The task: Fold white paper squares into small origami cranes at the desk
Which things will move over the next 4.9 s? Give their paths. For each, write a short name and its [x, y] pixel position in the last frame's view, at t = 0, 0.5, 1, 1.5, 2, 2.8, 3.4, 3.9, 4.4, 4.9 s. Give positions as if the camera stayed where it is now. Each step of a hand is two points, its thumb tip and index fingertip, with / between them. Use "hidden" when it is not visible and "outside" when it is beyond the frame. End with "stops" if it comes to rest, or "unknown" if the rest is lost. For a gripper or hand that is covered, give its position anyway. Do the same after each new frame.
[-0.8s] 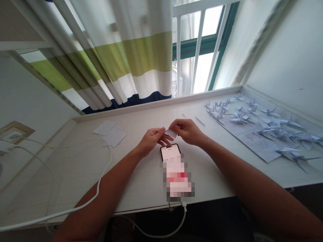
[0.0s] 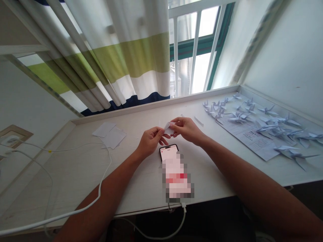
left hand: [166, 130]/[167, 134] [167, 131]/[167, 130] [165, 130]/[164, 130] [165, 129]/[164, 131] [165, 128]/[162, 131] [169, 133]/[168, 134] [168, 133]/[168, 134] [171, 137]/[170, 136] [171, 134]/[170, 137] [170, 134]/[169, 136]
right hand: [167, 125]/[168, 125] [165, 131]/[166, 132] [169, 129]/[166, 128] [168, 129]/[164, 129] [164, 130]/[163, 131] [167, 125]/[169, 130] [167, 124]/[168, 129] [166, 127]/[166, 129] [165, 129]/[166, 132] [165, 126]/[166, 132]

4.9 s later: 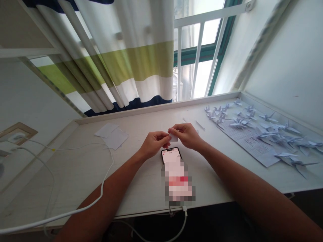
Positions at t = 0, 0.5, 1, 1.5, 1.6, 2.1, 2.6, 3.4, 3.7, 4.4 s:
small folded white paper: [173, 136] [167, 129] stops
left hand: [173, 137]/[172, 139] [167, 130]/[166, 134] [168, 131]/[168, 133] [171, 133]/[171, 134] [171, 133]/[171, 133] [172, 133]/[172, 133] [172, 133]/[173, 134] [171, 134]/[173, 134] [172, 135]/[173, 135] [170, 132]/[170, 136]
right hand: [168, 129]/[169, 135] [175, 127]/[168, 123] [170, 134]/[167, 134] [169, 131]/[171, 130] [169, 131]/[172, 129] [170, 129]/[171, 128] [170, 129]/[171, 130] [171, 129]/[172, 130] [171, 129]/[172, 130] [172, 126]/[173, 123]

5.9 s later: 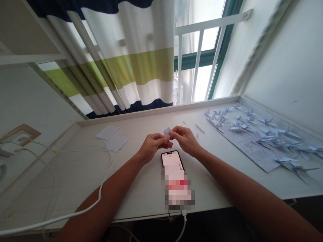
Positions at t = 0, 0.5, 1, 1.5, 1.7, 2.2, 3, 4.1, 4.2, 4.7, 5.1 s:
left hand: [171, 137]/[169, 141] [173, 139]/[173, 142] [173, 138]/[174, 141] [173, 138]/[173, 141] [173, 138]/[174, 141] [173, 137]/[174, 142] [166, 132]/[169, 134] [170, 137]/[168, 139] [170, 137]/[168, 139] [171, 137]/[170, 139] [172, 137]/[171, 141]
right hand: [168, 132]/[171, 136] [168, 132]/[170, 136] [167, 132]/[168, 134] [169, 130]/[170, 135] [169, 131]/[170, 136] [167, 133]/[169, 137] [170, 132]/[167, 126] [168, 134]/[168, 132] stops

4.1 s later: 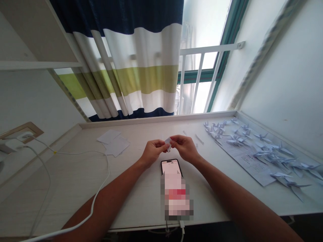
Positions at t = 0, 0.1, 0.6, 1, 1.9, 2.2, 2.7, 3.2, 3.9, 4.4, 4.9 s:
left hand: [171, 144]/[169, 147] [171, 145]/[169, 146] [172, 145]/[171, 147] [173, 145]/[171, 149] [171, 144]/[167, 136] [169, 144]/[168, 142] [167, 143]/[164, 140] [169, 143]/[168, 141] [167, 143]/[168, 142] [167, 142]/[167, 140] [169, 144]/[169, 144]

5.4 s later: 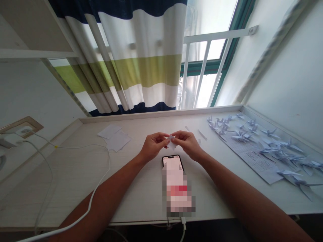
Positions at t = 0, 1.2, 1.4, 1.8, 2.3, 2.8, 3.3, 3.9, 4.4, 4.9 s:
left hand: [171, 141]/[171, 137] [169, 139]/[170, 136] [170, 139]/[170, 138] [171, 139]/[170, 138] [170, 139]/[169, 139] [171, 141]/[170, 143] [171, 141]/[170, 145] [170, 138]/[169, 144] [171, 141]/[171, 143] [171, 141]/[172, 142]
right hand: [171, 139]/[170, 137] [171, 139]/[172, 137] [171, 139]/[171, 136] [171, 139]/[171, 140] [171, 138]/[170, 141] stops

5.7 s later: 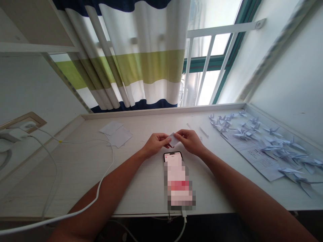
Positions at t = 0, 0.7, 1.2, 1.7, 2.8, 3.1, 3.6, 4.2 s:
small folded white paper: [173, 140] [169, 136] [171, 138] [171, 139] [166, 139] [165, 139] [168, 139] [169, 138]
left hand: [174, 138]/[174, 140] [171, 136]/[171, 137] [172, 142]/[173, 134] [172, 136]/[169, 137] [167, 138]/[166, 140] [164, 138]/[164, 133] [164, 141]/[168, 142] [165, 141]/[168, 140]
right hand: [174, 134]/[174, 139] [172, 139]/[169, 141] [173, 137]/[174, 139] [172, 137]/[172, 136] [168, 149]/[164, 145] [168, 147]/[166, 148] [171, 144]/[169, 145] [177, 140]/[170, 141]

